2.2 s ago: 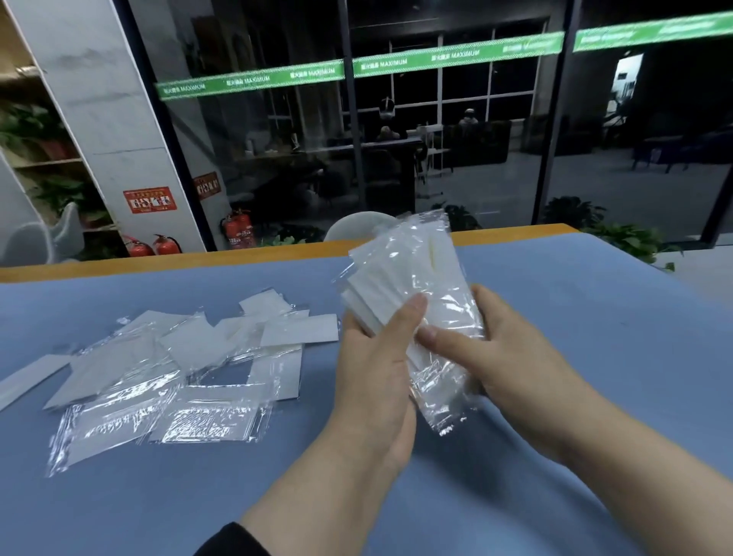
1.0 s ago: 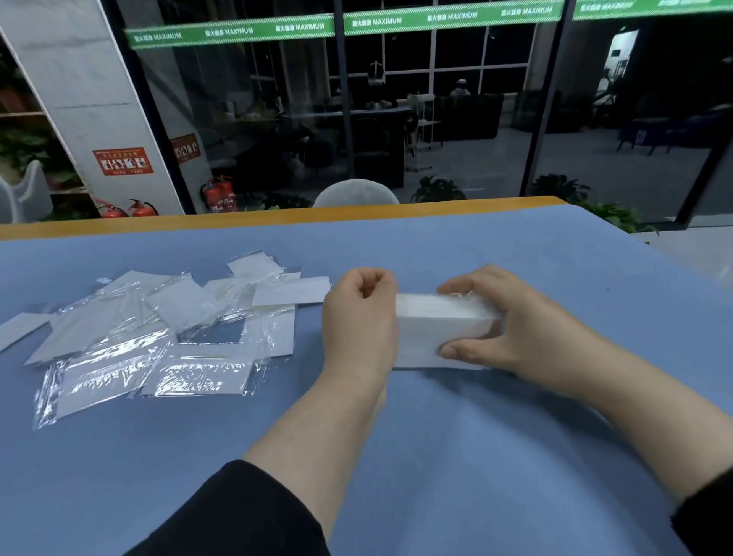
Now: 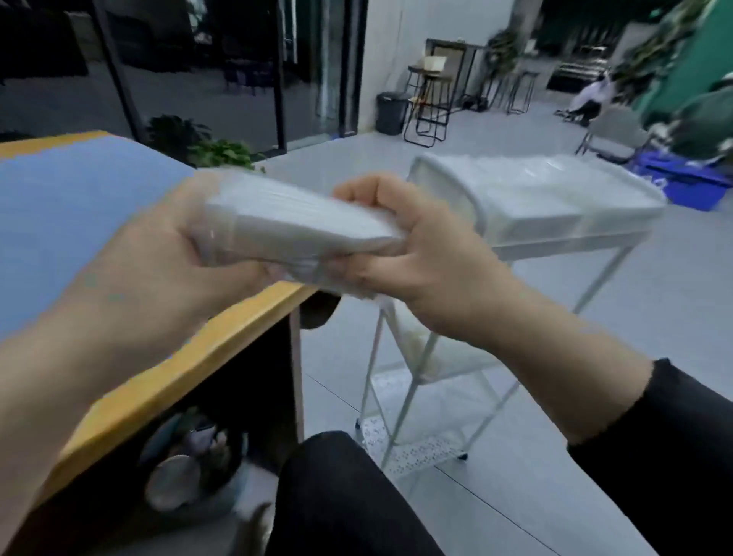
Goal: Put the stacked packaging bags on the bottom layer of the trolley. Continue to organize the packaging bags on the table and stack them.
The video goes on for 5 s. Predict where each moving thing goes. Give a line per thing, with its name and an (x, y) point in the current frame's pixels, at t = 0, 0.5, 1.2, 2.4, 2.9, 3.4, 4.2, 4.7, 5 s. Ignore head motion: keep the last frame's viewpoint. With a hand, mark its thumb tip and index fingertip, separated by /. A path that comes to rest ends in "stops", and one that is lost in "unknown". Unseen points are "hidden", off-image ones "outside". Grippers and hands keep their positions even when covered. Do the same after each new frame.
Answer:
stack of white packaging bags: (298, 229) (568, 423) (505, 295) (489, 302) (501, 310) (502, 313) (500, 311) (500, 311) hidden
left hand: (306, 271)/(281, 205) (543, 433)/(547, 388) (498, 325)/(495, 324) (501, 311)/(468, 288) (517, 322)/(486, 283) (519, 324)/(491, 286) (511, 298)/(497, 280) (450, 335)/(448, 317) outside
right hand: (325, 269)/(328, 215) (588, 443)/(587, 430) (507, 307)/(516, 308) (501, 299)/(492, 296) (521, 287)/(497, 299) (523, 287)/(497, 301) (540, 289)/(519, 289) (489, 344)/(466, 351) outside

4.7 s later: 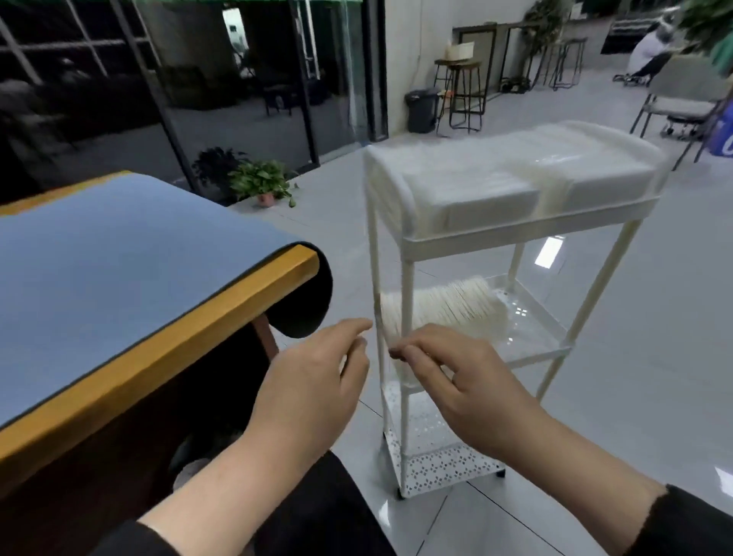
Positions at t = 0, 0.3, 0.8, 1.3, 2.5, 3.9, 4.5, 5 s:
left hand: (362, 339)/(371, 319) outside outside outside unknown
right hand: (408, 346)/(390, 355) outside outside outside outside outside outside outside

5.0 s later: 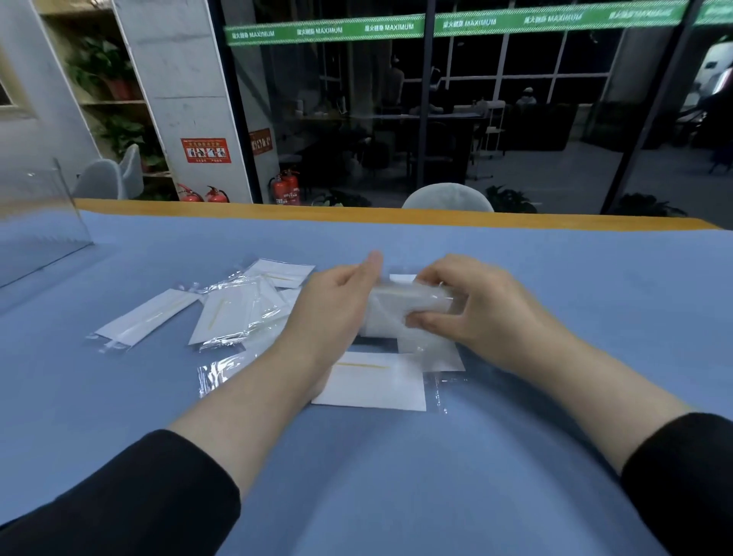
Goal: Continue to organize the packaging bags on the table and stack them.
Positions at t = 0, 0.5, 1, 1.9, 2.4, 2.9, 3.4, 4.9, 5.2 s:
stack of white packaging bags: (403, 310) (398, 242) (322, 248) (312, 258) (363, 268) (324, 250) (302, 236) (367, 285) (374, 284)
white packet in clear wrapper: (403, 280) (403, 280) (408, 291) (348, 241) hidden hidden hidden hidden hidden
white packet in clear wrapper: (435, 352) (435, 352) (435, 352) (435, 352) (423, 339) (392, 238) hidden hidden hidden
left hand: (379, 248)/(373, 297) (373, 228)/(372, 243) (320, 260)/(318, 264) (311, 231)/(322, 248) (365, 281)/(358, 266) (339, 246)/(332, 245) (302, 221)/(291, 218) (164, 306)/(125, 316) (162, 300)/(126, 310)
right hand: (408, 316)/(419, 290) (423, 265)/(420, 252) (403, 292)/(454, 302) (356, 248)/(373, 267) (405, 330)/(464, 322) (396, 225)/(406, 258) (358, 376)/(376, 339) (362, 294)/(378, 302) (370, 291)/(381, 297)

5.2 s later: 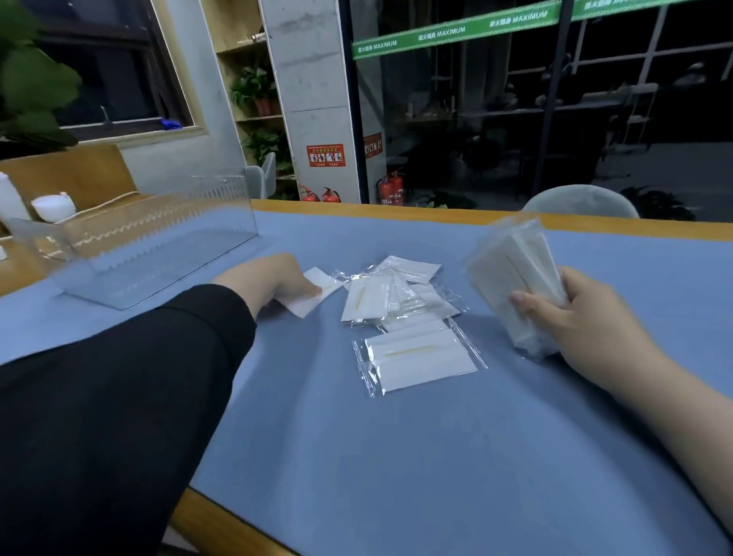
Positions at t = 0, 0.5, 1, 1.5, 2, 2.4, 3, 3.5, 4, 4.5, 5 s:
stack of white packaging bags: (518, 287) (520, 285) (524, 286) (559, 262) (561, 277) (555, 286) (556, 284) (594, 272) (600, 266) (601, 259) (585, 258)
white packet in clear wrapper: (309, 292) (380, 298) (440, 286) (486, 257) hidden hidden hidden hidden hidden hidden hidden
white packet in clear wrapper: hidden hidden hidden hidden (424, 291) (419, 293) (421, 295) (463, 259) (485, 323) (505, 280) (495, 248)
left hand: (319, 284)/(294, 289) (383, 280)/(365, 286) (442, 298)/(415, 259) (476, 264)/(449, 232) (422, 253)/(409, 244) (429, 286)/(409, 261) (435, 291)/(418, 282) (467, 238)/(460, 239) (498, 310)/(461, 295) (508, 275)/(494, 270) (503, 231)/(506, 240)
right hand: (513, 293)/(523, 300) (513, 292)/(520, 294) (517, 289)/(528, 296) (555, 256)/(536, 253) (556, 268)/(565, 251) (552, 275)/(555, 265) (556, 275)/(558, 267) (590, 260)/(596, 250) (598, 257)/(602, 251) (603, 249)/(603, 242) (592, 247)/(593, 246)

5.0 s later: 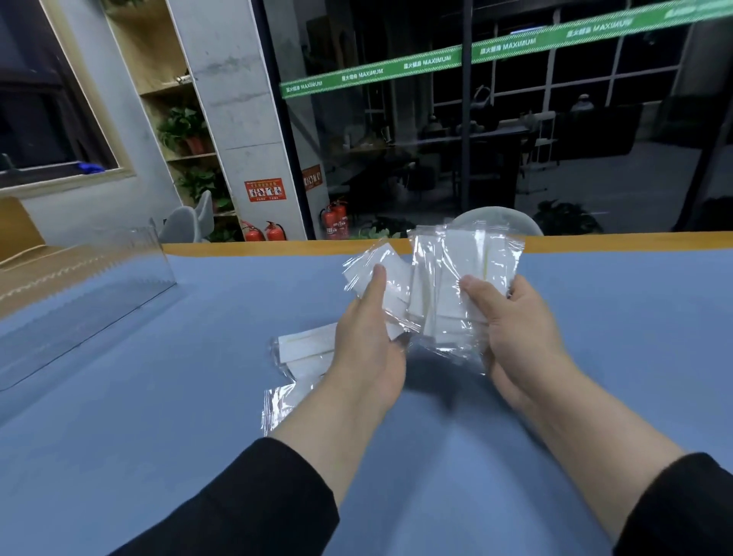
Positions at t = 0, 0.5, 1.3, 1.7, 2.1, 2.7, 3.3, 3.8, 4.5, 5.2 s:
stack of white packaging bags: (460, 289) (445, 294) (535, 404) (525, 370) (231, 300) (236, 321) (237, 315) (234, 311) (241, 313) (543, 338)
white packet in clear wrapper: (307, 347) (307, 347) (307, 347) (307, 347) (307, 347) (315, 348) (329, 363) (321, 316) (306, 400) hidden
white packet in clear wrapper: (289, 405) (289, 405) (289, 405) (289, 405) (289, 405) (289, 405) (289, 405) (289, 405) (320, 446) hidden
left hand: (387, 270)/(398, 276) (377, 242)/(419, 259) (475, 332)/(494, 355) (511, 376)/(483, 300) (224, 304)/(207, 287) (213, 337)/(213, 313) (216, 333)/(215, 308) (213, 330)/(212, 304) (219, 330)/(217, 303) (513, 344)/(518, 308)
right hand: (463, 279)/(466, 277) (447, 290)/(445, 269) (539, 431)/(539, 359) (538, 392)/(538, 353) (341, 294)/(345, 273) (312, 349)/(318, 332) (321, 369)/(321, 344) (318, 311)/(349, 299) (310, 438)/(332, 406) (596, 383)/(597, 371)

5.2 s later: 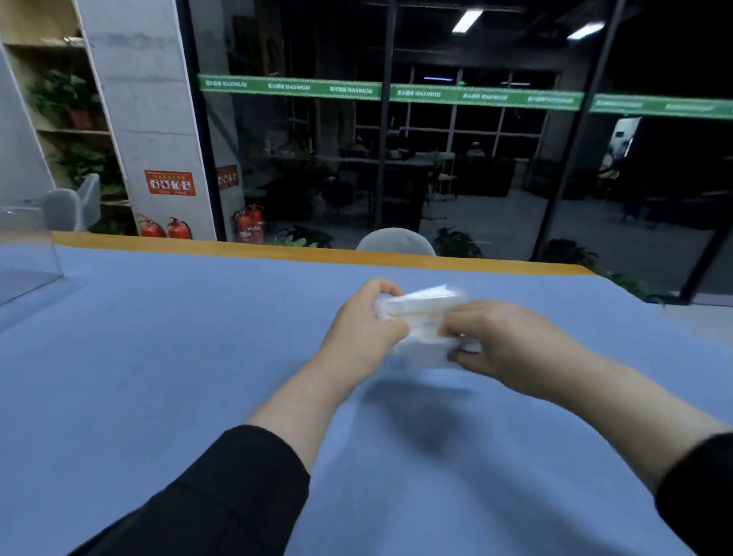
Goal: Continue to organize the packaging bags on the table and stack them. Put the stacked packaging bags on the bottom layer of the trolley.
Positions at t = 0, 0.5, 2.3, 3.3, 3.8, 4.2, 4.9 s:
stack of white packaging bags: (421, 323) (452, 354) hidden hidden hidden hidden hidden
left hand: (402, 328)/(407, 303) (421, 302)/(421, 324) unknown
right hand: (452, 353)/(452, 345) (458, 364)/(466, 312) unknown

